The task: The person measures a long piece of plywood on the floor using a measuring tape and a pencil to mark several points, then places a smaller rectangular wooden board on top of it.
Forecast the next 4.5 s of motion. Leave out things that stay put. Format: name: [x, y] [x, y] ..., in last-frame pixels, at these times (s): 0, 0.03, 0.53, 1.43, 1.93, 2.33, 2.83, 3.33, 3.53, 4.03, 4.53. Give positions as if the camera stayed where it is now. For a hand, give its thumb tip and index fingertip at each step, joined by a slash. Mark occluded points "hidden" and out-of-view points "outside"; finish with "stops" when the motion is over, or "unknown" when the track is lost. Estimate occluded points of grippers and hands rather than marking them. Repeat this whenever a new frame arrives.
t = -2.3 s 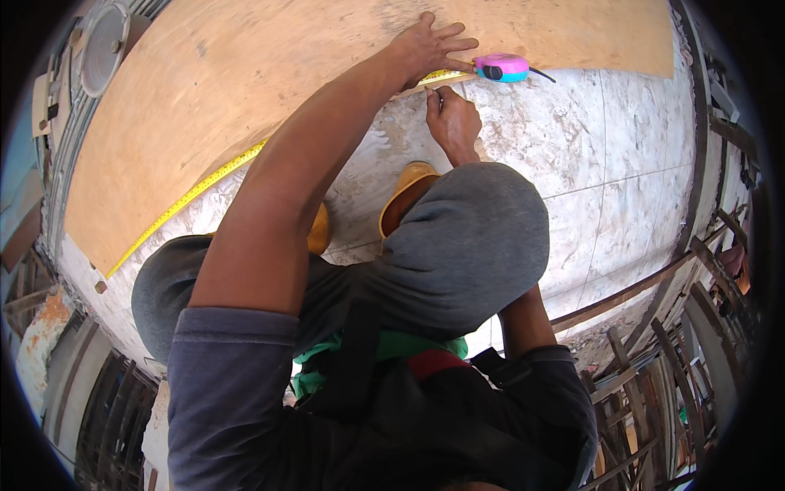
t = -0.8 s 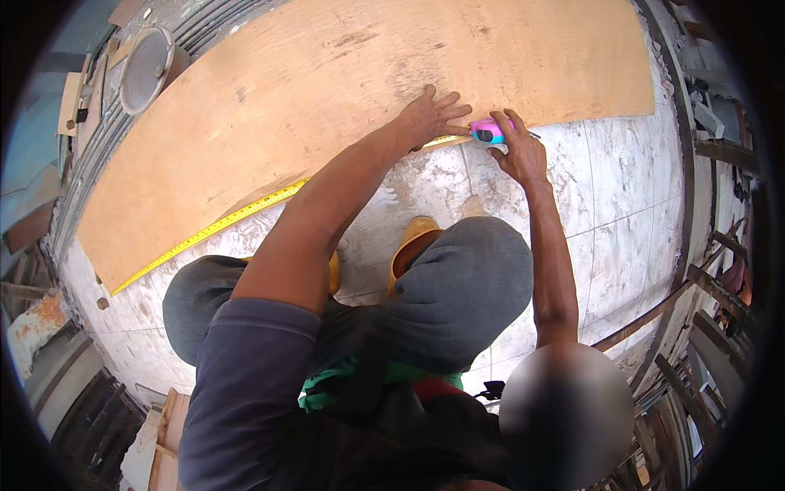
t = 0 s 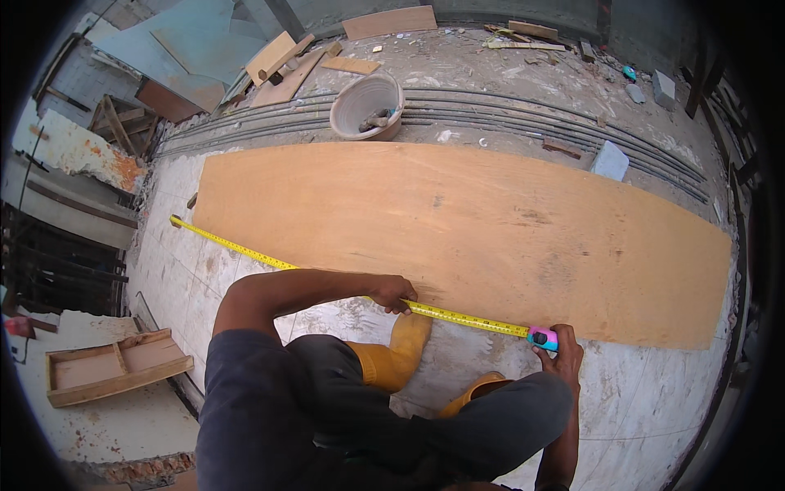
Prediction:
pink and turquoise tape measure: [543, 339] [543, 338] [534, 342] [547, 340] [609, 206] [613, 169] [609, 161] stops
left hand: [409, 313]/[404, 312] [401, 312]/[395, 311] [411, 325]/[404, 323] [508, 345]/[550, 332] [448, 246]/[443, 211] [452, 256]/[445, 222] [426, 237]/[422, 227] [250, 291]/[252, 303] [269, 209]/[274, 221] [382, 148]/[388, 165] [367, 123]/[374, 145]
right hand: [537, 351]/[553, 332] [537, 351]/[552, 332] [528, 356]/[543, 337] [542, 337]/[551, 330] [609, 195]/[615, 205] [619, 166]/[631, 168] [588, 442]/[584, 447] [649, 198]/[649, 211] [615, 89]/[629, 112] [445, 17]/[451, 19] [428, 19]/[425, 14]

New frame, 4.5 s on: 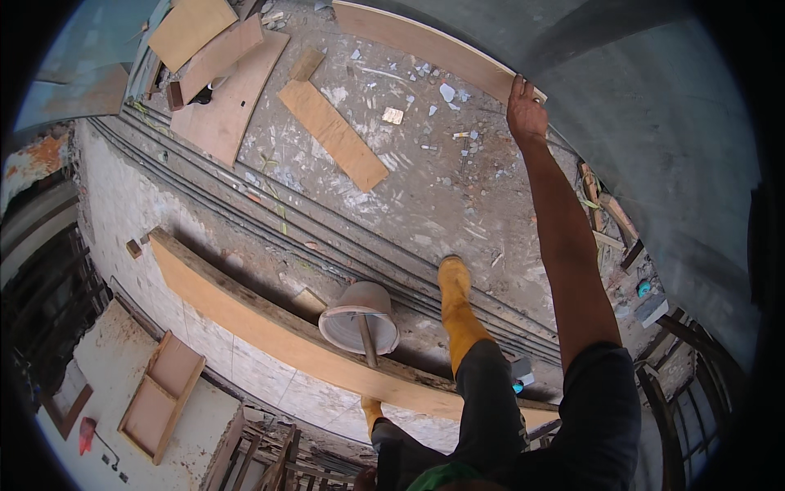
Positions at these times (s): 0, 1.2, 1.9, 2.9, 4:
small rectangular pale wooden board: [439, 45] outside [354, 488] [424, 396] [430, 378]
thin pencil-like marking tool: hidden hidden hidden [452, 423] [422, 405]
left hand: [374, 465]/[375, 463] [306, 457]/[304, 448] [339, 486]/[343, 485] [419, 407]/[414, 404] [418, 394]/[412, 390]
right hand: [518, 99]/[522, 78] outside outside [449, 422]/[450, 419] [419, 405]/[419, 402]

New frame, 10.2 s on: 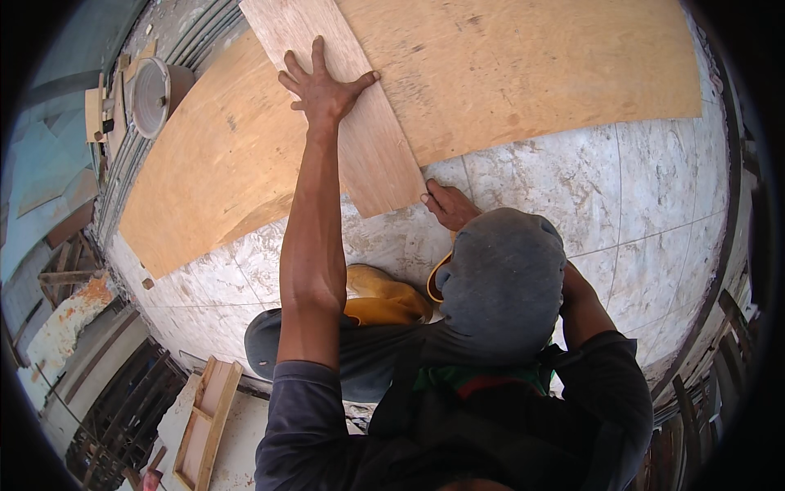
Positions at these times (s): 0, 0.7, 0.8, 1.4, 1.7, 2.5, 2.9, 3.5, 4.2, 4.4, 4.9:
left hand: [380, 81]/[320, 43] [379, 79]/[318, 43] [379, 80]/[320, 44] [380, 81]/[321, 44] [382, 82]/[324, 44] [382, 81]/[323, 44] [382, 82]/[323, 44] [382, 81]/[323, 44] [382, 83]/[324, 43] [381, 83]/[324, 43] [361, 96]/[325, 41]

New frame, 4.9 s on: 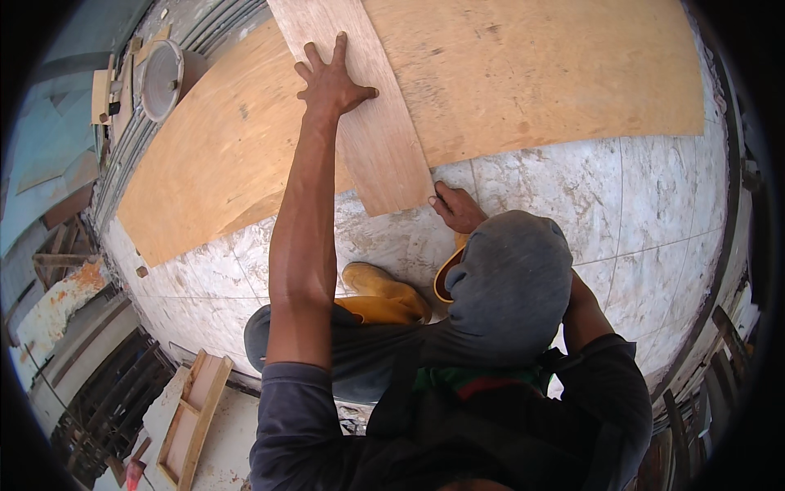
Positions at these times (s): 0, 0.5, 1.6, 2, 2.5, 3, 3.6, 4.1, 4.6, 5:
small rectangular pale wooden board: [355, 96] [354, 95] [346, 62] [347, 68] stops
thin pencil-like marking tool: [440, 198] [442, 197] [416, 23] outside outside [373, 13] [441, 203] [381, 7] [394, 42] [404, 72]
left hand: [376, 94]/[344, 38] [368, 96]/[344, 33] [378, 103]/[344, 21] stops
right hand: [433, 198]/[441, 196] [431, 200]/[440, 196] [424, 28]/[426, 29] outside outside [383, 19]/[390, 20] [455, 212]/[458, 210] [394, 14]/[400, 13] outside outside

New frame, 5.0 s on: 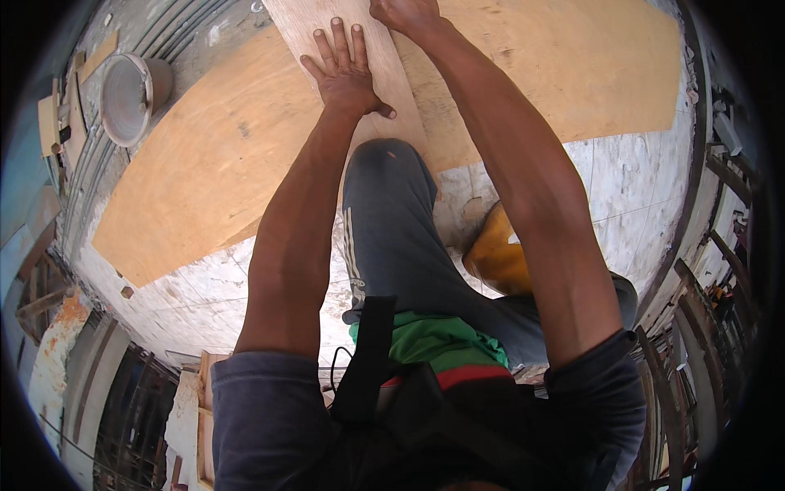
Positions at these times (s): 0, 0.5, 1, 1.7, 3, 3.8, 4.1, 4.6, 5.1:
thin pencil-like marking tool: [415, 85] [422, 117] [443, 112] outside [445, 139] hidden hidden [453, 201] outside
right hand: outside [427, 129]/[426, 118] [449, 125]/[447, 113] outside [451, 150]/[448, 139] outside [386, 15]/[385, 8] [462, 207]/[454, 197] [401, 6]/[402, 1]

